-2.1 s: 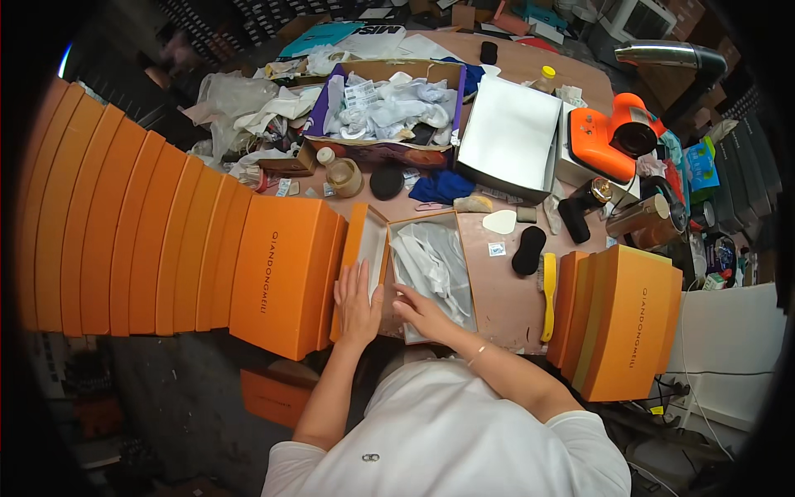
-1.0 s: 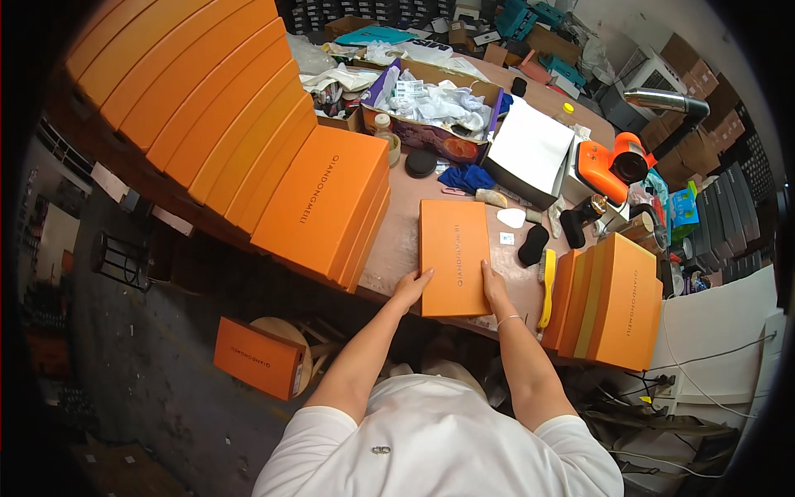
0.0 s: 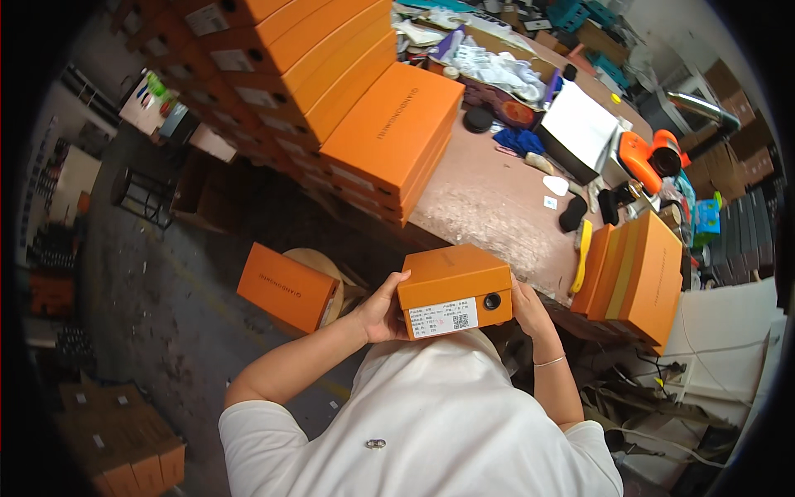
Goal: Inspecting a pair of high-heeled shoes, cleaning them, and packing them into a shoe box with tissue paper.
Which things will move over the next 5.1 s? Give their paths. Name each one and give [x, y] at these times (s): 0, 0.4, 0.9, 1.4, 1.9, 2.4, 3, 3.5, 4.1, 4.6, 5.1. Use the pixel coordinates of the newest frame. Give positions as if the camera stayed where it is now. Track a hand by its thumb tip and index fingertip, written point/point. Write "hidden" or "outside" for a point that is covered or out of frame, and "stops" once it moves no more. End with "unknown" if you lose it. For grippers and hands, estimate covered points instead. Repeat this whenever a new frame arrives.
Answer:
orange shoe box: [455, 301] [357, 317] [270, 275] [324, 199] stops
orange shoe box lid: [453, 268] [348, 301] [266, 270] [316, 196] stops
orange shoe box: [393, 134] [393, 134] [401, 136] [533, 199] [568, 157] [598, 118] [598, 118] [598, 118] [598, 118] [525, 202] [530, 207]
orange shoe box lid: [394, 122] [394, 122] [404, 122] [518, 207] [469, 172] stops
patterned high-heeled sandal: hidden hidden hidden hidden [519, 215] [518, 216] [538, 200] [545, 185] [543, 178] [470, 139] [508, 173]
white tissue shoe bag: hidden hidden hidden hidden [520, 203] [521, 200] [532, 188] [485, 179] [465, 132] stops
left hand: [408, 267]/[432, 285] [310, 351]/[337, 343] [296, 290]/[269, 282] [483, 229]/[480, 236] [467, 185]/[461, 152] [511, 227]/[516, 215] [524, 159]/[531, 172] [457, 93]/[465, 96] [531, 161]/[526, 175] [463, 129]/[470, 141] [490, 178]/[497, 190]
right hand: [511, 271]/[492, 291] [463, 255]/[449, 255] [426, 145]/[445, 138] [535, 231]/[535, 234] [514, 253]/[518, 238] [500, 263]/[516, 252] [531, 242]/[552, 214] [550, 240]/[565, 217] [568, 242]/[566, 213] [469, 213]/[464, 200] [500, 212]/[504, 188]

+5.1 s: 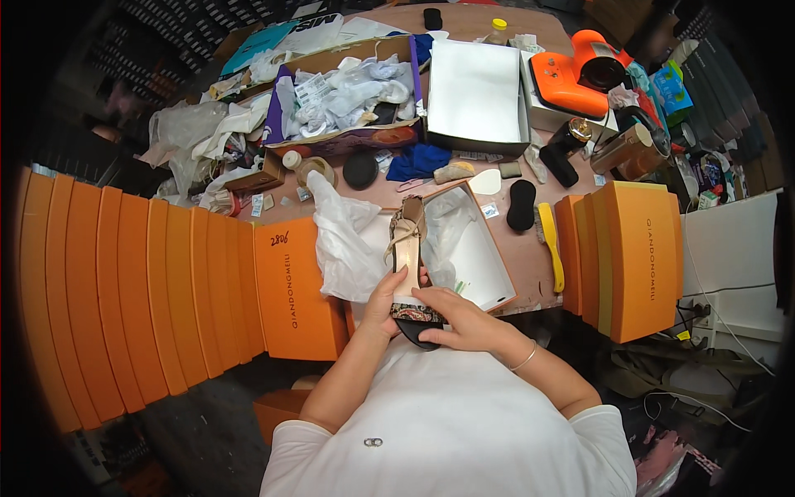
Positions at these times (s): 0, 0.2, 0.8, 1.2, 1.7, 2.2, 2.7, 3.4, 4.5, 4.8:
patterned high-heeled sandal: [410, 271] [418, 271] [428, 270] [415, 265] [398, 227] stops
patterned high-heeled sandal: [447, 236] [447, 236] [447, 236] [447, 236] [438, 230] [454, 238] [478, 272] [544, 230] [453, 265] [450, 253]
white tissue shoe bag: [447, 232] [447, 232] [447, 232] [447, 232] [443, 224] [453, 229] [452, 293] [448, 259] [443, 250] [441, 247]
left hand: [401, 266]/[417, 264] [408, 267]/[424, 271] [420, 267]/[432, 270] [403, 265]/[418, 268] [357, 236]/[345, 230] [423, 252]/[419, 232] [440, 299]/[448, 285] [400, 272]/[408, 272] [439, 255]/[483, 270] [438, 246]/[448, 230]
right hand: [423, 328]/[413, 296] [426, 330]/[421, 299] [415, 339]/[427, 310] [413, 340]/[420, 310] [413, 294]/[420, 262] [433, 298]/[440, 286] [492, 274]/[495, 241] [585, 224]/[584, 212] [503, 217]/[483, 189] [503, 234]/[497, 217]

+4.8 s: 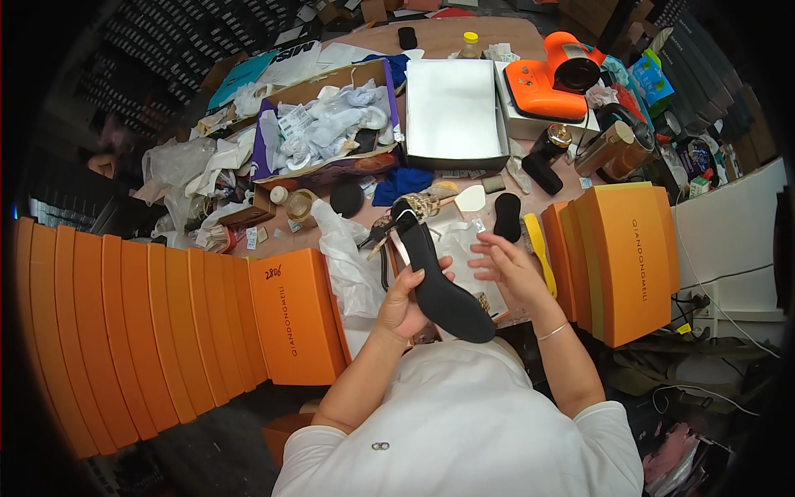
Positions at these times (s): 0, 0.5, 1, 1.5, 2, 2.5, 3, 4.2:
patterned high-heeled sandal: [435, 276] [427, 260] [403, 257] [312, 265] [271, 256] [361, 262] [368, 290] [408, 306]
black oval sponge: [507, 216] [507, 216] [505, 217] [399, 199] [380, 226] [377, 277] [393, 317] [519, 234]
left hand: [420, 272]/[431, 254] [407, 254]/[425, 247] [382, 262]/[396, 251] [316, 289]/[333, 272] [280, 272]/[304, 250] [341, 261]/[379, 252] [353, 298]/[390, 282] [411, 281]/[405, 269]
right hand: [486, 252]/[479, 236] [472, 299]/[472, 276] [507, 235]/[518, 220] [404, 210]/[395, 185] [387, 233]/[372, 203] [383, 290]/[374, 278] [396, 319]/[386, 306] [518, 230]/[518, 217]

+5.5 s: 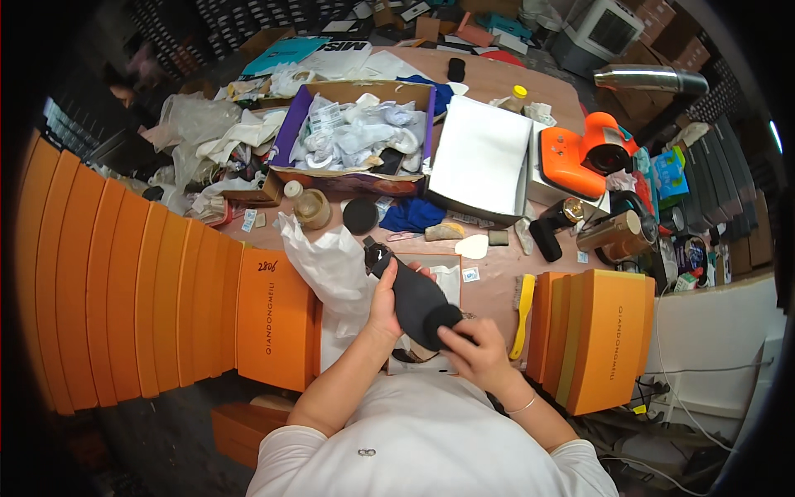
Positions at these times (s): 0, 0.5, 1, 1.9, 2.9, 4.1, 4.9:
patterned high-heeled sandal: [410, 296] [414, 327] [394, 324] [379, 319] [369, 321] [390, 297] [390, 297]
patterned high-heeled sandal: [414, 354] [414, 354] [414, 354] [414, 354] [414, 354] [424, 354] [380, 339]
black oval sponge: [445, 326] [425, 307] [399, 338] [452, 330] [418, 337] [419, 324] [499, 295]
left hand: [392, 261]/[416, 270] [384, 284]/[420, 304] [360, 294]/[409, 291] [388, 297]/[401, 297] [370, 304]/[375, 308] [381, 290]/[413, 301] [371, 322]/[363, 296]
right hand: [454, 344]/[449, 325] [427, 326]/[426, 312] [404, 356]/[392, 343] [460, 348]/[456, 330] [428, 352]/[423, 334] [438, 344]/[426, 328] [397, 386]/[391, 360]

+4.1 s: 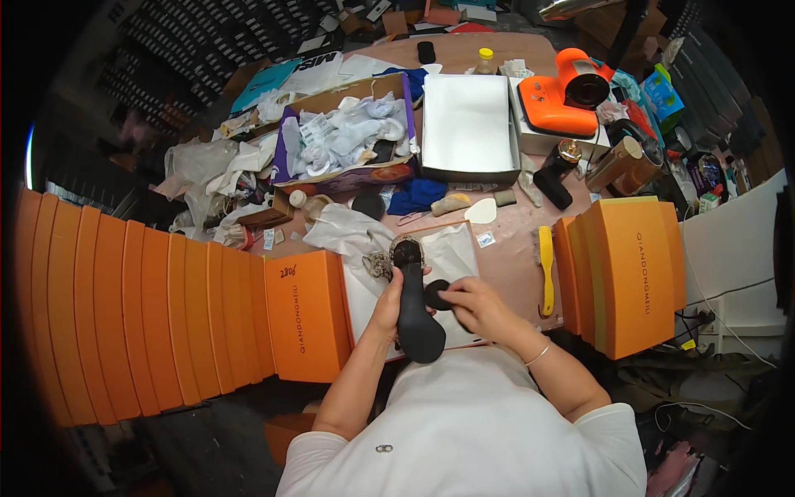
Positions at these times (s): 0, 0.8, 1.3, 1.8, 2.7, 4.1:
patterned high-heeled sandal: [376, 267] [376, 267] [389, 290] [455, 286] [457, 275] [457, 275]
patterned high-heeled sandal: [415, 302] [384, 297] [324, 323] [389, 296] [403, 289] [405, 289]
black oval sponge: [439, 294] [516, 252] stops
left hand: [392, 267]/[427, 272] [389, 299]/[379, 278] [328, 320]/[344, 291] [397, 292]/[403, 286] [412, 307]/[402, 299] [408, 309]/[402, 302]
right hand: [458, 309]/[443, 294] [424, 357]/[413, 332] [390, 279]/[381, 248] [451, 275]/[439, 249] [360, 150]/[357, 147] [349, 144]/[355, 129]

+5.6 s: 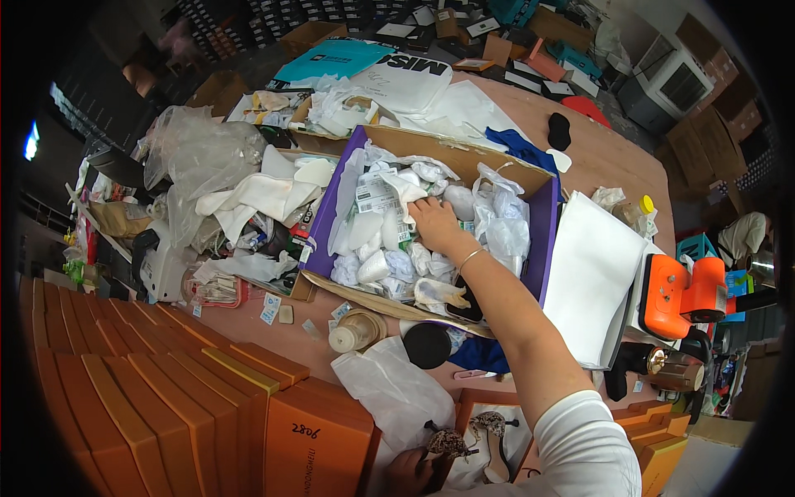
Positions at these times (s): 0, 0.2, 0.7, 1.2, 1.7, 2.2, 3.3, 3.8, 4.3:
green brush: hidden hidden [454, 239] [305, 200] [298, 318] stops
white cloth: [405, 190] [407, 196] [448, 221] [298, 154] [479, 185] [596, 326] [598, 337] stops
white foam shoe inserts: hidden hidden hidden hidden hidden hidden [385, 220] [368, 219] [447, 204]
right hand: [417, 235]/[412, 211] [423, 238]/[417, 226] [481, 241]/[447, 204] [329, 148]/[321, 143] [538, 214]/[526, 202] [586, 354]/[588, 355] [412, 233]/[410, 223] [391, 226]/[380, 216] [423, 214]/[427, 194]

